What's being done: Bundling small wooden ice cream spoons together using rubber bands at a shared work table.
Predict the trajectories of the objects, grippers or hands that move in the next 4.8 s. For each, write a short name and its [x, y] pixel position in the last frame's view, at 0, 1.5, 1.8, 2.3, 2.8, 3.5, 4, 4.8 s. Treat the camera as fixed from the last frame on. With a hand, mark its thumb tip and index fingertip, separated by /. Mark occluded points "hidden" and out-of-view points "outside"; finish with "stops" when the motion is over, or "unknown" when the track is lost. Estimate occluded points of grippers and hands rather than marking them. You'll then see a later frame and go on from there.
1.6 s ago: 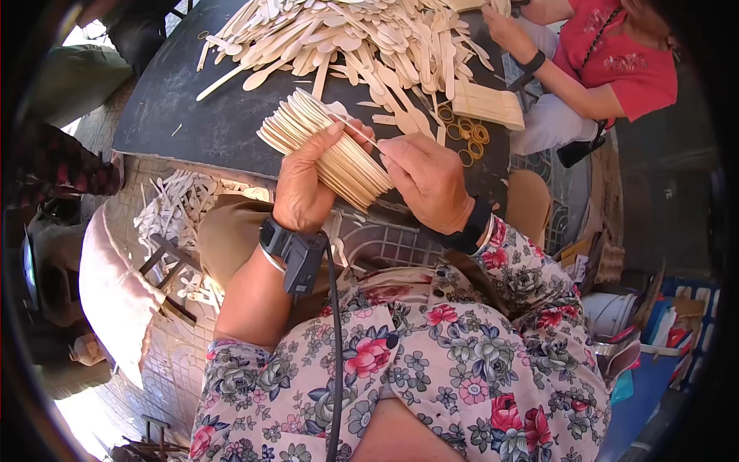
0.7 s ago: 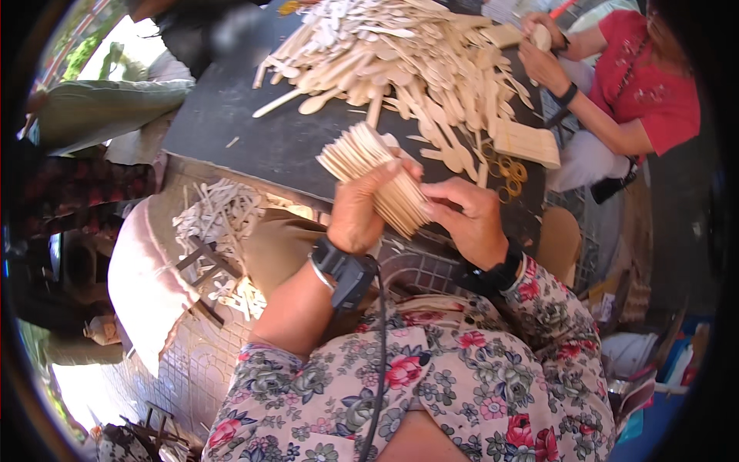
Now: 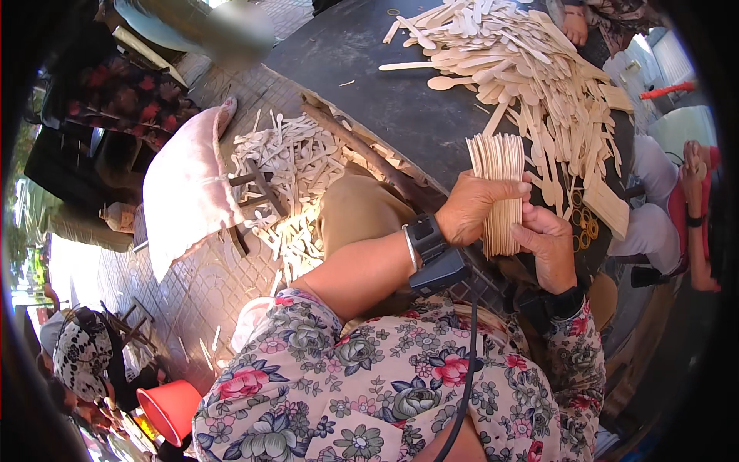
stack of wooden spoons: [499, 193] [477, 176] [472, 178] [499, 185] [513, 184] [513, 206] [494, 202] [487, 186]
wooden spoon: hidden [544, 171] [546, 172] [564, 170] [547, 173] hidden hidden hidden
left hand: [526, 187]/[525, 180] [499, 169]/[498, 164] [496, 173]/[499, 168] [525, 189]/[522, 176] [535, 196]/[535, 173] [533, 221]/[545, 201] [516, 207]/[519, 200] [510, 184]/[510, 175]
right hand: [516, 229]/[512, 215] [560, 181]/[561, 173] [555, 172]/[556, 160] [595, 146]/[589, 136] [545, 164]/[538, 153] [541, 205]/[536, 165] [534, 198]/[534, 169] [545, 173]/[552, 170]

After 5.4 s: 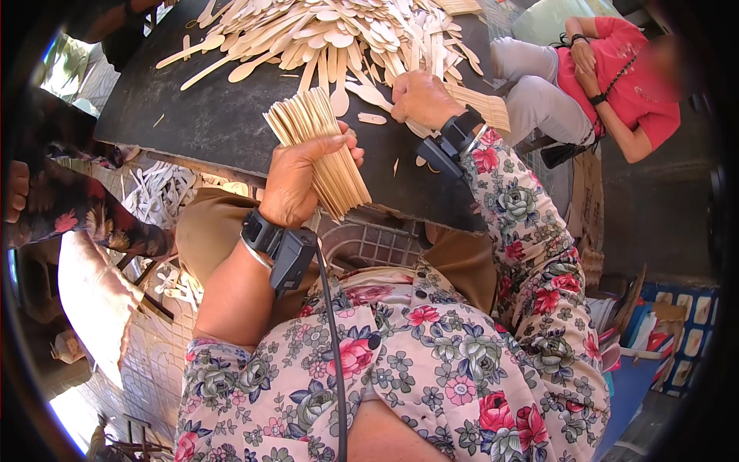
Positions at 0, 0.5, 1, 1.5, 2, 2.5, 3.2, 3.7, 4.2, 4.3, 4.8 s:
stack of wooden spoons: [320, 152] [321, 152] [323, 151] [329, 144] [347, 167] [322, 148] [309, 136] [335, 126] [353, 145] [356, 151] [349, 164]
wooden spoon: hidden [399, 103] [389, 106] [357, 132] hidden hidden hidden hidden hidden hidden hidden
left hand: [342, 141]/[344, 127] [345, 141]/[346, 127] [346, 138]/[349, 129] [347, 136]/[349, 125] [371, 166]/[373, 156] [348, 141]/[350, 130] [346, 135]/[340, 115] [370, 143]/[362, 110] [384, 160]/[376, 123] [387, 165]/[379, 128] [380, 165]/[380, 144]
right hand: [398, 119]/[404, 108] [400, 105]/[401, 97] [391, 102]/[397, 102] [364, 133]/[370, 129] [382, 164]/[384, 162] [418, 120]/[422, 117] [423, 103]/[420, 92] [391, 112]/[377, 84] [386, 146]/[360, 96] [385, 152]/[363, 106] [370, 147]/[354, 115]

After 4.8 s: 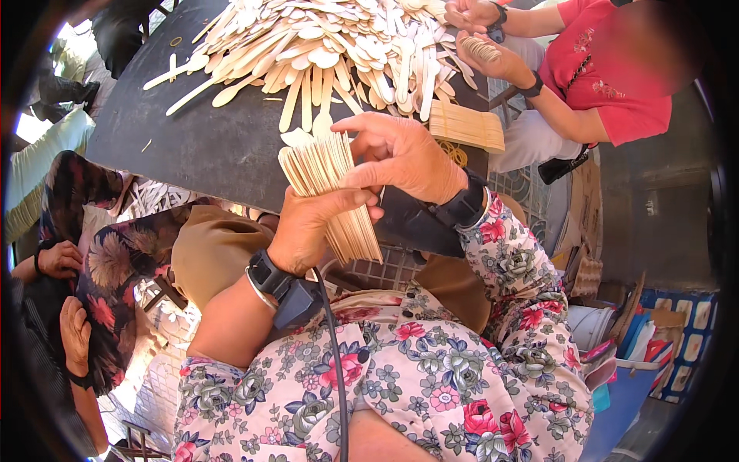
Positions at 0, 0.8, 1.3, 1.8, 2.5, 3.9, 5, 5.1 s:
stack of wooden spoons: [333, 194] [313, 178] [312, 177] [309, 171] [303, 175] [414, 235] [421, 256] [426, 258]
wooden spoon with dark stain: hidden [405, 90] [402, 97] [375, 112] [378, 109] hidden [540, 200] [555, 171]
left hand: [363, 194]/[364, 171] [337, 167]/[337, 157] [336, 167]/[336, 157] [332, 159]/[331, 150] [326, 163]/[326, 150] [440, 244]/[443, 217] [440, 259]/[438, 244] [445, 259]/[441, 246]
right hand: [352, 177]/[337, 142] [406, 67]/[421, 73] [402, 86]/[404, 91] [378, 100]/[376, 96] [384, 108]/[380, 103] [477, 189]/[465, 196] [540, 204]/[532, 201] [557, 176]/[549, 173]

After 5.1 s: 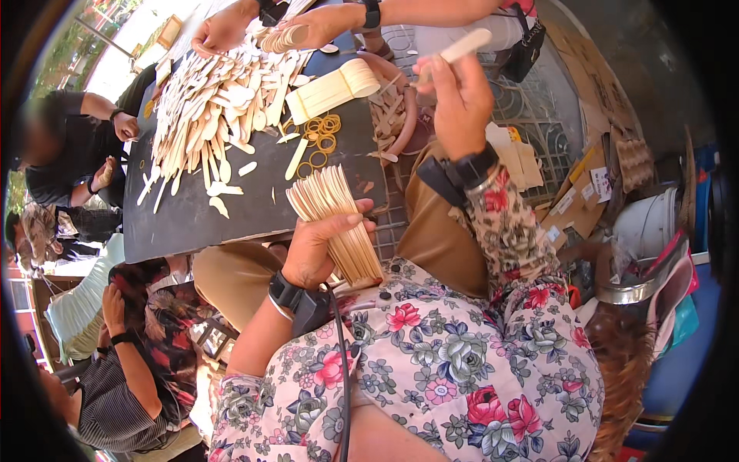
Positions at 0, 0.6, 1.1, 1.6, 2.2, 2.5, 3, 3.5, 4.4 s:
stack of wooden spoons: [339, 224] [261, 198] [209, 169] [216, 176] [229, 175] [221, 177] [227, 187] [220, 192] [214, 191]
left hand: [356, 217]/[361, 206] [268, 184]/[275, 172] [205, 156]/[213, 145] [216, 159]/[226, 152] [234, 160]/[238, 153] [232, 163]/[233, 154] [234, 170]/[240, 158] [215, 175]/[225, 166] [214, 173]/[223, 166]
right hand: [436, 63]/[431, 67] [364, 87]/[364, 78] [296, 85]/[312, 80] [303, 82]/[317, 74] [248, 153]/[244, 147] [253, 166]/[234, 148] [257, 178]/[238, 161] [241, 135]/[253, 134] [255, 76]/[258, 74]

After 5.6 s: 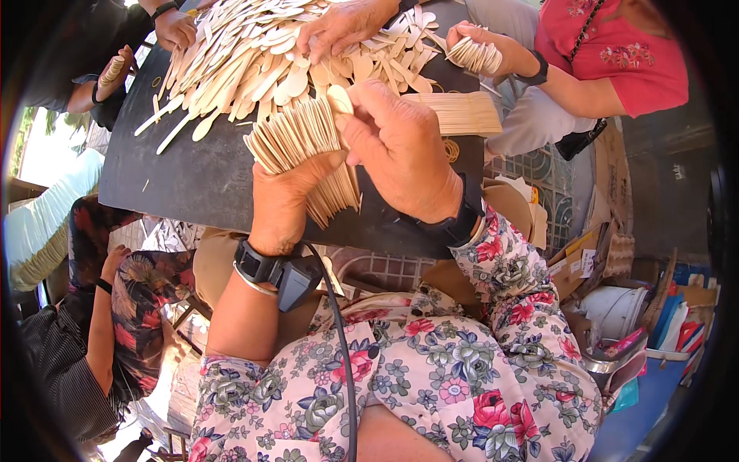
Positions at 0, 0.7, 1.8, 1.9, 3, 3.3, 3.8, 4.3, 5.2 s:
stack of wooden spoons: [307, 156] [322, 170] [337, 177] [337, 178] [351, 183] [355, 184] [355, 187] [361, 198] [359, 207]
left hand: [339, 157]/[327, 131] [350, 170]/[344, 130] [362, 178]/[363, 151] [362, 180]/[363, 152] [378, 184]/[385, 166] [390, 196]/[389, 165] [385, 191]/[380, 163] [392, 195]/[392, 178] [393, 212]/[388, 174]
right hand: [348, 120]/[348, 108] [350, 153]/[335, 104] [351, 173]/[326, 107] [349, 178]/[324, 115] [338, 169]/[334, 135] [335, 179]/[321, 135] [328, 190]/[321, 151] [335, 192]/[324, 158] [335, 197]/[326, 166]

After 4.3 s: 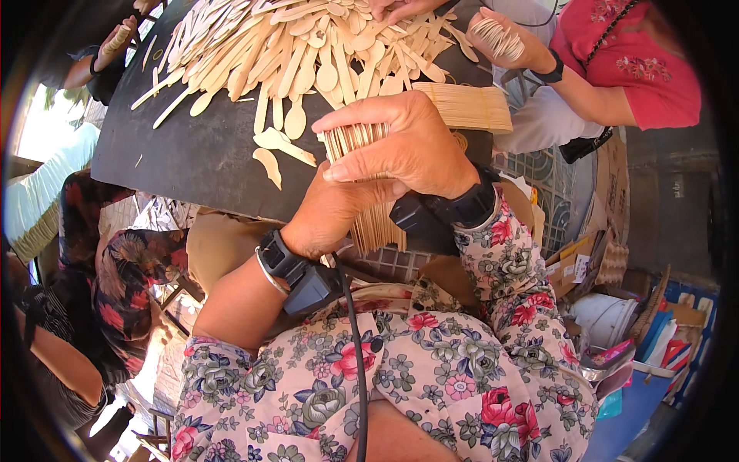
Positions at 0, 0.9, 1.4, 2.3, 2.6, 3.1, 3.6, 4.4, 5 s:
stack of wooden spoons: [366, 182] [362, 192] [353, 195] [303, 148] [307, 150] [317, 149] [325, 162] [349, 181] [320, 161]
wooden spoon: hidden hidden hidden [403, 85] [368, 112] [352, 133] hidden hidden hidden
left hand: [398, 182]/[398, 165] [397, 200]/[394, 161] [386, 198]/[387, 170] [319, 128]/[327, 120] [329, 133]/[334, 123] [338, 138]/[337, 119] [348, 154]/[364, 140] [371, 180]/[382, 163] [340, 145]/[344, 135]
right hand: [340, 174]/[330, 138] [338, 180]/[331, 147] [330, 181]/[321, 150] [398, 70]/[404, 75] [363, 102]/[374, 100] [348, 124]/[354, 118] [354, 139]/[343, 109] [380, 174]/[364, 137] [371, 83]/[387, 78]

